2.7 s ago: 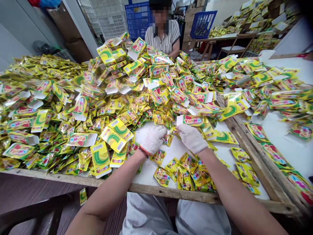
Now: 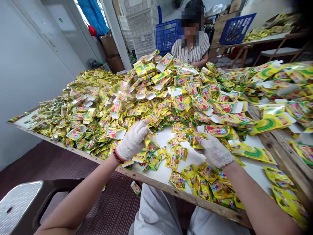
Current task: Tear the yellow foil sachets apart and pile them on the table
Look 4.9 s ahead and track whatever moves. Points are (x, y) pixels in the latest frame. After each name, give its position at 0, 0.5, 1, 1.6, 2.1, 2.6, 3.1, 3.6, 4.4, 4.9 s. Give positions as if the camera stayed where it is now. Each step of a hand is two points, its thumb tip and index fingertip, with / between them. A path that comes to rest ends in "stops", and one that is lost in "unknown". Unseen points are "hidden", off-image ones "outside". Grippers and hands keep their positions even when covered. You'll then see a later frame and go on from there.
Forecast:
yellow printed carton: (150, 142) (190, 155) (186, 139) (189, 143) (188, 141) (187, 138) hidden hidden hidden hidden
bunch of yellow foil sachets: (199, 139) (207, 142) (200, 137) (198, 139) hidden hidden hidden hidden hidden hidden
bunch of yellow foil sachets: hidden hidden hidden hidden hidden hidden hidden (187, 154) (186, 146) (187, 146)
left hand: (142, 140)/(151, 136) (183, 151)/(184, 150) (185, 146)/(185, 132) (182, 148)/(185, 139) (180, 147)/(185, 136) (189, 138)/(184, 136) (168, 135)/(167, 136) (155, 159)/(155, 156) (186, 146)/(181, 144) (142, 133)/(150, 128)
right hand: (193, 137)/(194, 137) (203, 138)/(199, 140) (201, 130)/(201, 134) (197, 138)/(196, 134) (196, 143)/(194, 143) (191, 140)/(196, 147) (222, 126)/(218, 126) (187, 154)/(189, 151) (187, 144)/(188, 142) (186, 144)/(186, 143)

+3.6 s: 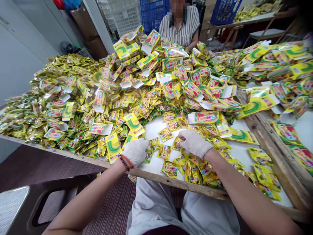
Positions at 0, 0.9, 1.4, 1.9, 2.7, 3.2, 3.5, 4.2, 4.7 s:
yellow printed carton: (134, 125) (134, 125) (135, 129) (171, 134) (175, 131) (177, 134) (175, 135) hidden hidden
bunch of yellow foil sachets: (179, 143) (176, 136) (178, 136) (181, 134) (185, 129) hidden hidden hidden hidden
bunch of yellow foil sachets: hidden hidden hidden hidden hidden hidden hidden (165, 149) (183, 133)
left hand: (146, 152)/(147, 149) (176, 137)/(171, 134) (130, 126)/(139, 121) (173, 139)/(166, 129) (171, 141)/(172, 127) (175, 139)/(173, 126) (176, 132)/(172, 131) (146, 159)/(148, 157) (170, 129)/(167, 128)
right hand: (178, 143)/(180, 140) (178, 134)/(179, 132) (176, 134)/(177, 133) unknown

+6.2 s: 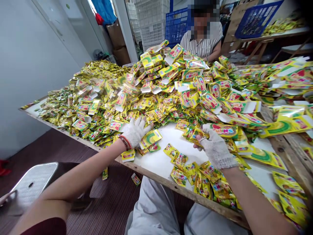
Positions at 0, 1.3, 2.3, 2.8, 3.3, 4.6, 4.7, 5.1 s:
yellow printed carton: (151, 138) (190, 144) (187, 140) hidden hidden hidden hidden hidden
yellow printed carton: (128, 153) (128, 153) (128, 153) (128, 153) (128, 153) (153, 150) (165, 152) (174, 142)
bunch of yellow foil sachets: (197, 136) (200, 142) hidden hidden hidden hidden hidden hidden
bunch of green and yellow foil sachets: hidden hidden hidden (159, 145) (162, 150) (190, 138) (194, 135) (188, 139)
left hand: (143, 133)/(152, 127) (183, 150)/(187, 139) (187, 141)/(183, 139) (152, 134)/(156, 133) (155, 133)/(157, 130) (154, 147)/(158, 141) (167, 148)/(168, 142) (174, 150)/(173, 138)
right hand: (195, 135)/(197, 133) (197, 142)/(197, 141) (190, 143)/(196, 149) (215, 129)/(207, 125) (166, 149)/(165, 147) (189, 137)/(188, 135) (194, 135)/(194, 134) (189, 138)/(189, 136)

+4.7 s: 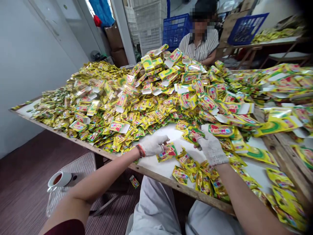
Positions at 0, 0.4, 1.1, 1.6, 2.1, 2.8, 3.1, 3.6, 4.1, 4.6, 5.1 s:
yellow printed carton: (167, 152) (175, 142) (183, 141) (185, 143) (220, 113) hidden hidden hidden hidden hidden hidden
bunch of green and yellow foil sachets: (194, 135) (188, 139) (191, 141) hidden hidden hidden hidden hidden hidden hidden hidden
left hand: (168, 148)/(169, 142) (175, 150)/(173, 139) (177, 146)/(183, 135) (183, 148)/(186, 133) (183, 130)/(181, 127) (186, 140)/(188, 139) (178, 132)/(177, 133) (190, 134)/(191, 139) (187, 134)/(185, 131) (186, 136)/(183, 134) (187, 135)/(183, 133)
right hand: (194, 135)/(194, 135) (189, 138)/(189, 136) (192, 141)/(197, 146) (185, 144)/(186, 150) (229, 124)/(221, 126) (198, 136)/(196, 135) (191, 142)/(194, 136) (201, 132)/(201, 129) (192, 140)/(200, 144) (194, 134)/(194, 134) (191, 139)/(197, 143)

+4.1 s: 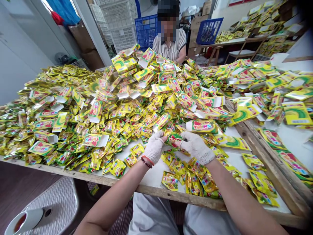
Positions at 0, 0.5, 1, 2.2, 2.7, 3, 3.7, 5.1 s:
yellow printed carton: (161, 122) (161, 122) (161, 122) (166, 120) (171, 146) (166, 143) (169, 145) (235, 97)
bunch of green and yellow foil sachets: (174, 139) (176, 136) (174, 140) (196, 127) (186, 131) (185, 133) (177, 143) hidden
left hand: (170, 137)/(169, 133) (169, 139)/(167, 138) (170, 138)/(167, 136) (164, 124)/(163, 122) (171, 152)/(168, 139) (168, 151)/(162, 141) (169, 154)/(166, 140) (164, 131)/(164, 131)
right hand: (176, 142)/(185, 144) (177, 135)/(178, 134) (176, 141)/(182, 144) (195, 122)/(193, 121) (186, 128)/(188, 123) (183, 131)/(186, 125) (176, 142)/(175, 138) (222, 120)/(204, 119)

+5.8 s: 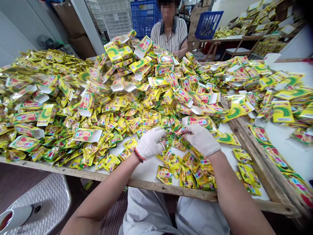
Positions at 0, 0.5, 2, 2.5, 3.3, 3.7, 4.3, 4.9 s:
yellow printed carton: hidden hidden (174, 103) (195, 110) (169, 134) (168, 137) (167, 135) (172, 135)
bunch of green and yellow foil sachets: (181, 132) (188, 135) (177, 131) (218, 112) (186, 127) (182, 136) hidden hidden
left hand: (164, 141)/(167, 140) (181, 143)/(180, 139) (181, 134)/(171, 137) (203, 121)/(204, 106) (169, 137)/(168, 127) (165, 142)/(168, 132) (167, 138)/(164, 129) (174, 139)/(170, 125)
right hand: (185, 135)/(184, 133) (193, 137)/(192, 134) (177, 131)/(178, 126) (224, 112)/(217, 106) (186, 125)/(184, 122) (183, 133)/(181, 134) (182, 130)/(180, 126) (172, 136)/(177, 142)

